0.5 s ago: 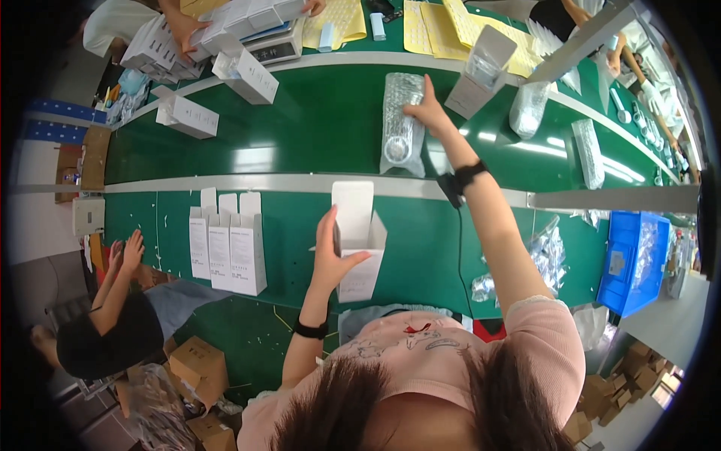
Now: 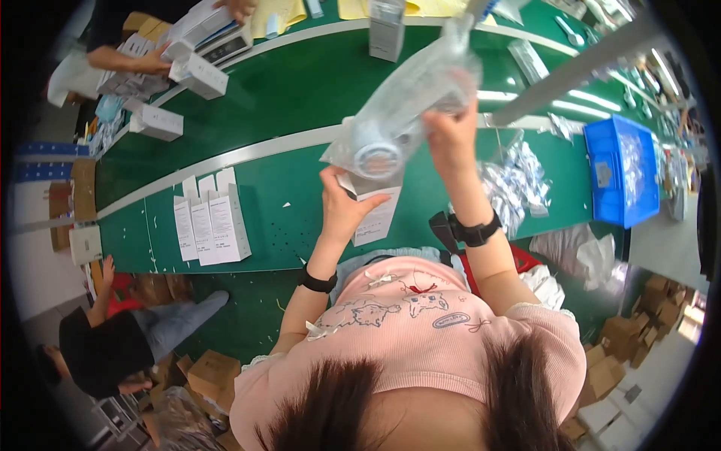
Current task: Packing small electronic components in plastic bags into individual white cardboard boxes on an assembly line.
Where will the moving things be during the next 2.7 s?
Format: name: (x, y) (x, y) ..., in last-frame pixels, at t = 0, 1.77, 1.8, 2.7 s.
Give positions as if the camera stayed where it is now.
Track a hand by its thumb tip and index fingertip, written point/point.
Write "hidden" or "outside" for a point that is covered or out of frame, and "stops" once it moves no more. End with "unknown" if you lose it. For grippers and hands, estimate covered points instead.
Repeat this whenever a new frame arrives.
bubble-wrapped white device: (406, 107) (392, 182) (391, 182) (379, 174)
open white cardboard box: (373, 205) (383, 171) (382, 172) (377, 165)
left hand: (383, 197)/(342, 171) (369, 168)/(360, 167) stops
right hand: (424, 117)/(448, 70) (403, 182)/(402, 171) (405, 182)/(405, 171) (389, 187)/(392, 179)

